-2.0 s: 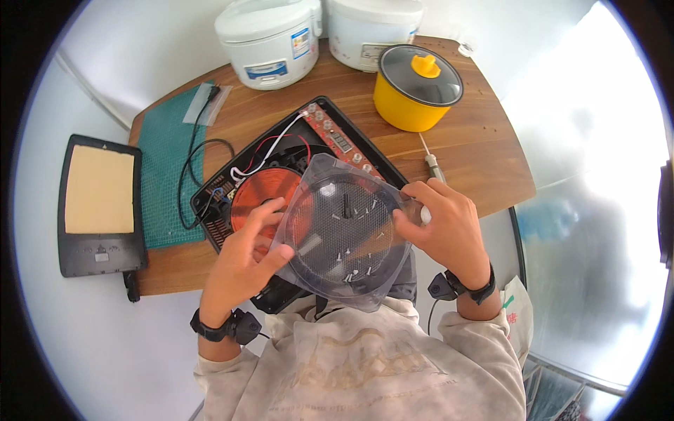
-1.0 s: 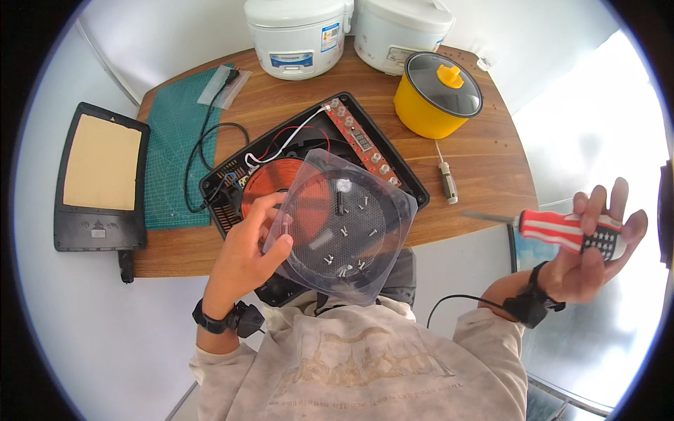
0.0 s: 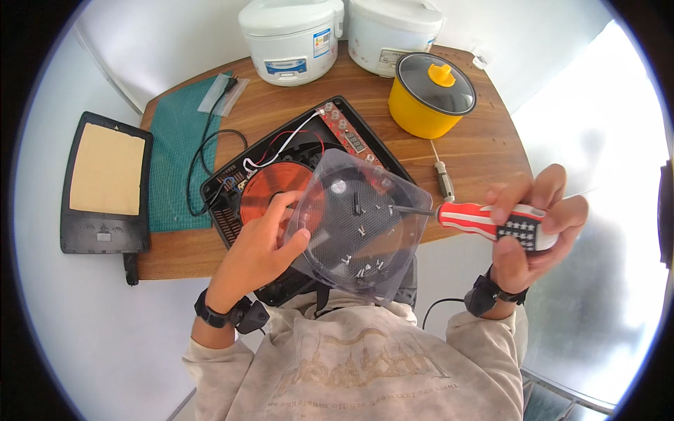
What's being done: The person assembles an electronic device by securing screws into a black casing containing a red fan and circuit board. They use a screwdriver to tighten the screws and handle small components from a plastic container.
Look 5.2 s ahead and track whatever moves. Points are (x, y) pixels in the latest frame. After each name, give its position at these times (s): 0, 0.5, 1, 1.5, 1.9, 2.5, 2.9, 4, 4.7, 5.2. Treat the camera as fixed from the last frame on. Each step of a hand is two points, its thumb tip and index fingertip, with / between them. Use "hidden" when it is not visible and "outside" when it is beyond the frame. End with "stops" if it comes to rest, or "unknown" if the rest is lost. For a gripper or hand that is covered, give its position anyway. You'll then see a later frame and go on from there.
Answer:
clear plastic screw container: (358, 225) (455, 199) (487, 178) (490, 180) stops
stars-and-stripes screwdriver: (479, 220) (586, 228) (594, 240) (586, 236) (540, 201) (312, 194) (219, 261) (330, 212) (319, 217) (321, 216)
small silver screw: (391, 209) (515, 189) (547, 207) (540, 208) (470, 180) (251, 223) (202, 277) (256, 242) (246, 246) (250, 243)
left hand: (306, 235)/(299, 196) (408, 175)/(405, 153) (465, 162)/(453, 148) (469, 161)/(459, 146) (419, 163)/(428, 158) (262, 231)/(266, 214) (219, 276)/(221, 268) (255, 247)/(252, 240) (254, 249)/(255, 244) (256, 247)/(255, 229)
right hand: (500, 233)/(546, 224) (608, 250)/(634, 249) (610, 256)/(633, 254) (600, 247)/(623, 246) (565, 210)/(591, 206) (339, 188)/(377, 146) (238, 261)/(228, 213) (360, 200)/(388, 162) (347, 222)/(370, 173) (351, 228)/(373, 168)

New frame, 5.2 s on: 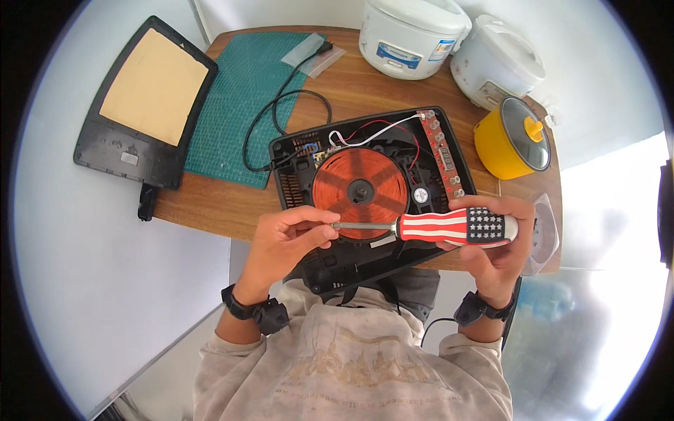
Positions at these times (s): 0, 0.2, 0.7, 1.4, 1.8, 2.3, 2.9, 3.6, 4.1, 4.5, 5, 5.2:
stars-and-stripes screwdriver: (432, 226) (441, 217) (428, 193) (364, 163) (350, 161) (339, 159) (326, 154) (320, 153) (301, 150) (302, 154) (293, 161) (299, 151)
small silver screw: (334, 225) (338, 210) (339, 188) (302, 185) (297, 186) (294, 186) hidden hidden hidden hidden hidden hidden
left hand: (326, 228)/(330, 210) (302, 205)/(299, 174) (327, 213)/(308, 172) (329, 212)/(311, 178) stops
right hand: (460, 248)/(493, 202) (473, 238)/(506, 193) (457, 212)/(489, 168) (380, 172)/(391, 126) (364, 168)/(372, 125) (351, 163)/(357, 120) (323, 163)/(339, 119) (320, 162)/(328, 117) (322, 157)/(290, 113) (294, 167)/(306, 127) (290, 164)/(290, 139) (306, 146)/(311, 120)

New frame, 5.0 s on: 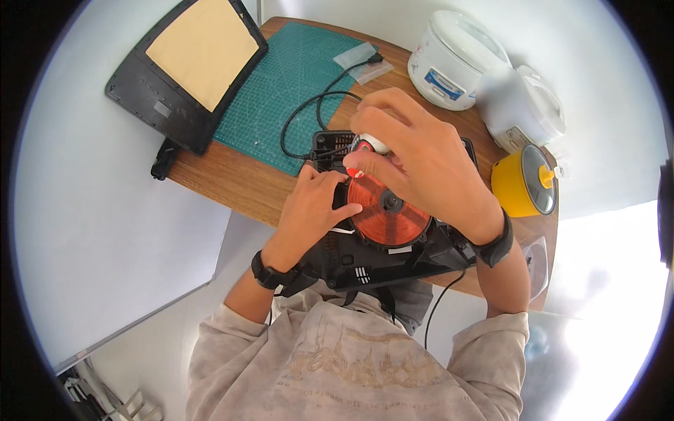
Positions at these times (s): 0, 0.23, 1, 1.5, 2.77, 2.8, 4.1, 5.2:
stars-and-stripes screwdriver: (362, 155) (369, 148) (360, 150) (360, 154) (371, 157) (371, 160) (375, 153) (375, 160)
right hand: (358, 157)/(365, 134) (378, 145)/(385, 123) (366, 153)/(379, 129) (346, 153)/(365, 125) (371, 150)/(395, 138) (371, 144)/(400, 138) (367, 147)/(386, 117) (354, 164)/(367, 132)

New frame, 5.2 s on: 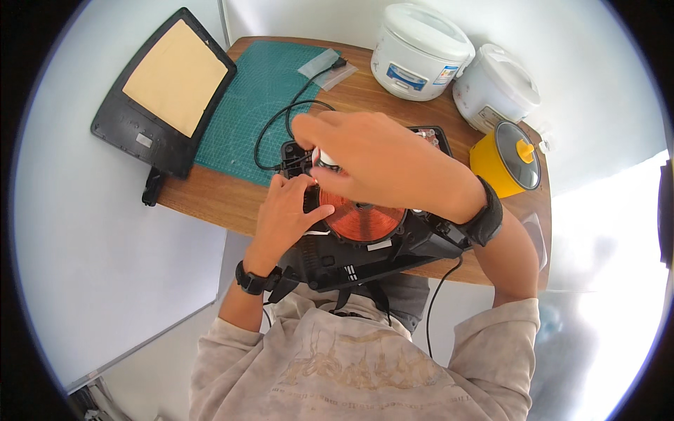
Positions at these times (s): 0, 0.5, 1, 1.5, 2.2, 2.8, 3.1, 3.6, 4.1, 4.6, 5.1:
stars-and-stripes screwdriver: (323, 159) (325, 160) (343, 157) (373, 149) (343, 155) (331, 154) (329, 164) (326, 165) (316, 157) (346, 158) (493, 216)
left hand: (329, 212)/(311, 186) (327, 212)/(312, 181) (328, 211)/(314, 180) (326, 211)/(315, 179) (327, 211)/(313, 185) (327, 211)/(313, 184) (327, 212)/(313, 186) (327, 212)/(312, 185) (326, 212)/(312, 185) (325, 211)/(311, 185) (334, 223)/(337, 195)
right hand: (304, 167)/(312, 134) (309, 174)/(316, 141) (340, 128)/(360, 128) (381, 122)/(400, 121) (343, 147)/(352, 134) (325, 159)/(338, 138) (348, 170)/(331, 145) (347, 170)/(323, 151) (312, 171)/(331, 134) (335, 158)/(368, 141) (515, 208)/(522, 202)

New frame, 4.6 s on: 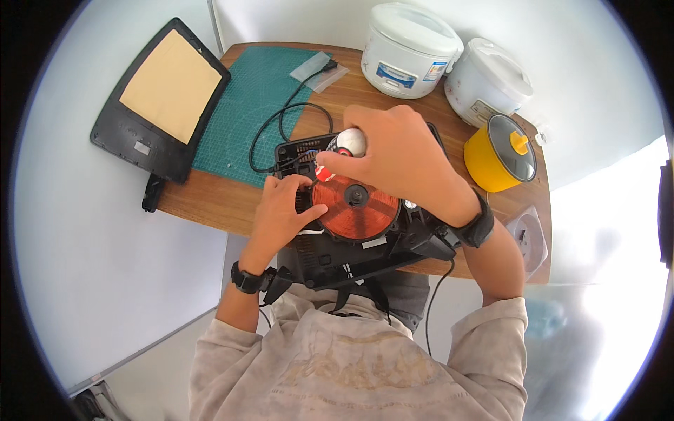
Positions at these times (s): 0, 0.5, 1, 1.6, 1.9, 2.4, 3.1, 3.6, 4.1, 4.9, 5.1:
stars-and-stripes screwdriver: (337, 156) (487, 209) (486, 247) (483, 249) (487, 250) (527, 266) (465, 252) (456, 273) (459, 276) (548, 287) (541, 281)
left hand: (322, 211)/(307, 185) (331, 223)/(332, 194) (376, 239)/(392, 226) (375, 245)/(391, 230) (375, 250)/(396, 226) (270, 224)/(261, 218) (278, 224)/(279, 199) (269, 203)/(272, 181) (351, 234)/(368, 211) (351, 267)/(364, 248) (349, 272)/(364, 252)
right hand: (326, 156)/(358, 139) (510, 199)/(517, 193) (504, 249)/(513, 234) (500, 251)/(509, 237) (507, 253)/(514, 239) (531, 250)/(532, 244) (451, 253)/(458, 240) (441, 276)/(449, 253) (445, 278)/(454, 259) (527, 260)/(524, 256) (514, 256)/(514, 251)

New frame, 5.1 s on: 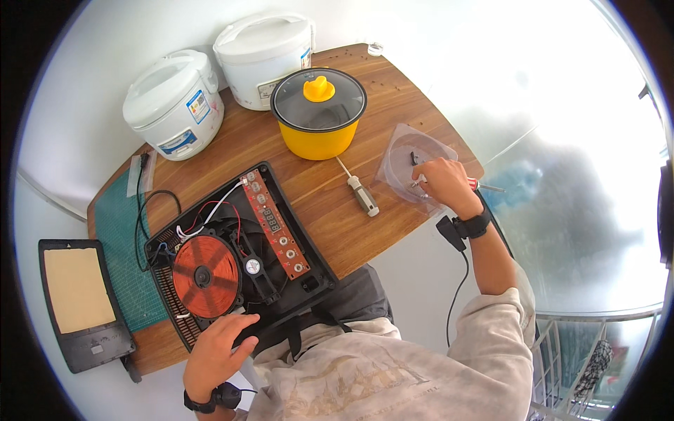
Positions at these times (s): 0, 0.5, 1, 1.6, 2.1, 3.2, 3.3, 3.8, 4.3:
stars-and-stripes screwdriver: (471, 183) (429, 174) (431, 162) (481, 179) (479, 179) (305, 298) (307, 302) (298, 299) (289, 267)
small silver screw: hidden hidden hidden hidden hidden (264, 310) (261, 311) (257, 317) (226, 315)
left hand: (255, 342)/(254, 318) (256, 342)/(254, 318) (260, 341)/(258, 318) (260, 342)/(258, 319) (259, 342)/(259, 320) (260, 315)/(261, 312) (258, 316)/(256, 312) (258, 321)/(245, 318) (242, 313)/(229, 313)
right hand: (423, 183)/(419, 178) (421, 179)/(422, 178) (421, 168)/(421, 169) (440, 169)/(440, 166) (436, 168)/(436, 166) (319, 330)/(341, 268) (337, 332)/(388, 241) (341, 307)/(375, 219) (316, 259)/(323, 204)

